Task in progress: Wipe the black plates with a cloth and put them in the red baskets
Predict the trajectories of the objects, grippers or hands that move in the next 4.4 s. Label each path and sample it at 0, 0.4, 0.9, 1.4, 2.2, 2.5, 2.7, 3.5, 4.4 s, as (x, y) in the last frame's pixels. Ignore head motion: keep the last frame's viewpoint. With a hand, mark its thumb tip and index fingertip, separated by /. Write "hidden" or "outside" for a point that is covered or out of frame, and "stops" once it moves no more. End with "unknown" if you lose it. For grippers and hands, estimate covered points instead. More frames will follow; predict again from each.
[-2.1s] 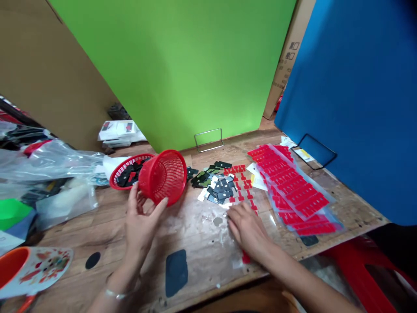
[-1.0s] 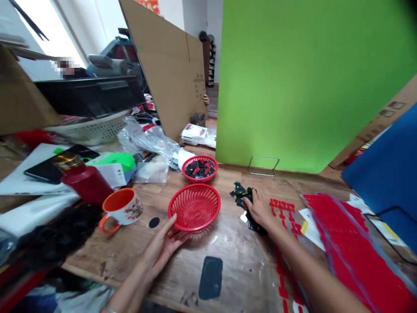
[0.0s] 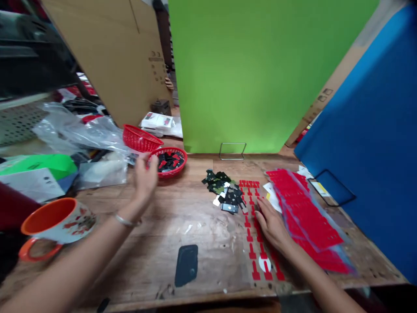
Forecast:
red plastic basket full of plates: (169, 162) (169, 162) (169, 162) (169, 162) (169, 162) (169, 162) (166, 164) (165, 178) (157, 190)
pile of black and silver plates: (223, 190) (221, 188) (211, 184) (206, 184) (208, 187) (211, 191) (209, 191) (211, 188) (220, 189)
left hand: (169, 163)/(170, 159) (252, 222)/(253, 205) (239, 204)/(237, 191) (240, 199)/(239, 188) (226, 181)/(221, 175) (212, 183)/(208, 175) (172, 170)/(171, 173) (157, 186)/(162, 185) (136, 203)/(140, 197)
right hand: (257, 212)/(256, 200) (253, 221)/(252, 207) (254, 224)/(254, 209) (251, 225)/(252, 210) (252, 225)/(252, 211) (252, 227)/(252, 212) (251, 226)/(252, 212) (179, 209)/(175, 197) (188, 183)/(192, 180)

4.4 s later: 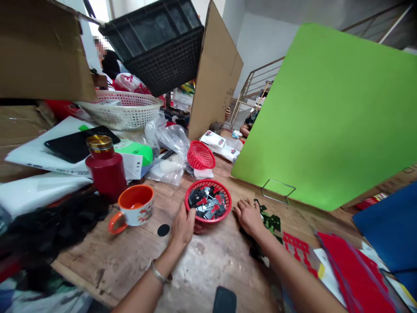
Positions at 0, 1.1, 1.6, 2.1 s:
red plastic basket: (201, 156) (201, 156) (207, 153) (232, 162)
red plastic basket full of plates: (208, 203) hidden (195, 212) (195, 212)
right hand: (235, 207)/(236, 204) (312, 283)/(308, 266) (316, 281)/(309, 266) (318, 282)/(311, 267)

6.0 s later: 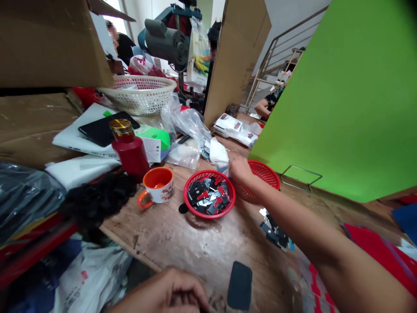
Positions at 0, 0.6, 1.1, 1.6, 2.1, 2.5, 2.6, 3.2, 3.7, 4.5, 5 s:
red plastic basket: (261, 181) (261, 181) (261, 181) (261, 188) (264, 190) stops
blue and white cloth: (222, 165) (283, 268) (295, 264) (290, 266) (284, 268) (287, 264) (297, 257) (287, 279) (285, 272) (287, 281) (299, 270)
small black plate: hidden (197, 186) (198, 186) (239, 242) (253, 245) (262, 247) (267, 249) (266, 246) (264, 244) (260, 191) (260, 191)
small black plate: hidden hidden hidden hidden hidden hidden hidden hidden hidden (201, 189) (221, 204)
right hand: (231, 164)/(230, 164) (295, 257)/(286, 253) (290, 242)/(289, 227) (272, 205)/(268, 204) (280, 266)/(271, 243) (289, 245)/(288, 240) (309, 245)/(294, 237) (288, 261)/(282, 249) (286, 263)/(282, 264) (290, 262)/(284, 268) (298, 258)/(294, 250)

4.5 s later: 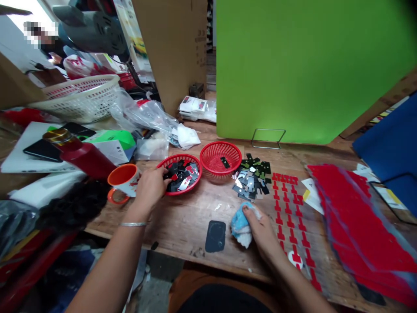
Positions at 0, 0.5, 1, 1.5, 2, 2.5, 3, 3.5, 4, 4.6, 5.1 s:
blue and white cloth: (244, 223) (249, 212) (244, 201) (240, 217) (249, 222) (243, 231) (228, 215) (242, 214) (244, 218) (237, 228) (230, 220)
small black plate: (168, 176) (187, 183) (209, 191) (234, 201) (218, 161) (214, 164) (214, 164) (214, 164) hidden hidden hidden
small black plate: hidden hidden hidden hidden hidden (172, 175) (199, 187) (232, 202) (220, 154) (213, 163) (213, 163)
small black plate: hidden hidden hidden hidden hidden hidden hidden hidden hidden (168, 175) (227, 198)
right hand: (245, 209)/(243, 215) (246, 203)/(247, 200) (243, 195)/(238, 187) (238, 204)/(235, 204) (250, 205)/(247, 207) (241, 214)/(240, 216) (235, 211)/(230, 193) (246, 203)/(239, 195) (244, 207)/(241, 205) (237, 215)/(236, 213) (234, 214)/(230, 196)

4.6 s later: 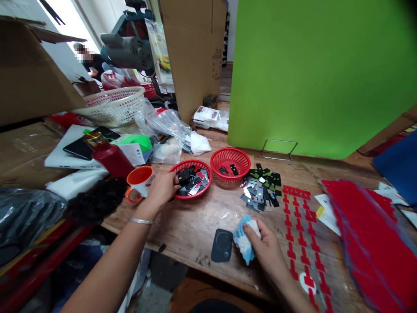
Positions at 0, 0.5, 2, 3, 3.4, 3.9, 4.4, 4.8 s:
blue and white cloth: (246, 238) (239, 228) (249, 226) (253, 225) (240, 228) (249, 237) (275, 230) (268, 237)
small black plate: (180, 178) (237, 207) (229, 162) hidden hidden hidden hidden hidden
small black plate: hidden hidden hidden (185, 178) (209, 192) (248, 213) (243, 198) (234, 180)
left hand: (178, 186)/(176, 183) (246, 220)/(245, 214) (184, 180)/(184, 175) (187, 186)/(185, 177) (240, 224)/(237, 217) (255, 231)/(249, 224) (245, 207)/(242, 200) (201, 182)/(202, 180)
right hand: (246, 224)/(245, 222) (244, 223)/(239, 205) (247, 217)/(244, 207) (251, 221)/(251, 214) (247, 227)/(244, 207) (255, 222)/(250, 214) (274, 219)/(273, 226) (270, 227)/(267, 229)

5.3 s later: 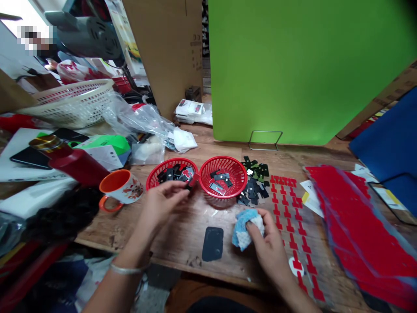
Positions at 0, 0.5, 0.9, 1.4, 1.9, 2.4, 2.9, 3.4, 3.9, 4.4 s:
blue and white cloth: (247, 228) (248, 224) (240, 233) (257, 224) (244, 228) (232, 221) (258, 215) (253, 218) (248, 224) (245, 219)
small black plate: (191, 184) (239, 228) (237, 219) (205, 181) hidden hidden hidden hidden hidden hidden
small black plate: hidden hidden hidden hidden (174, 182) (211, 197) (247, 221) (233, 200) (216, 178) (216, 178)
small black plate: hidden hidden hidden hidden hidden hidden hidden hidden (171, 174) (193, 179)
left hand: (192, 193)/(189, 188) (250, 241)/(243, 237) (242, 236)/(224, 220) (203, 177)/(203, 174) (174, 183)/(173, 181) (210, 204)/(208, 195) (250, 230)/(243, 221) (229, 206)/(225, 196) (174, 176)/(168, 169) (195, 187)/(192, 182)
right hand: (248, 222)/(248, 212) (246, 216)/(246, 206) (242, 226)/(236, 220) (258, 216)/(256, 219) (243, 222)/(245, 212) (240, 221)/(238, 199) (262, 203)/(256, 198) (253, 211)/(255, 223) (250, 216)/(253, 212) (253, 214)/(247, 206)

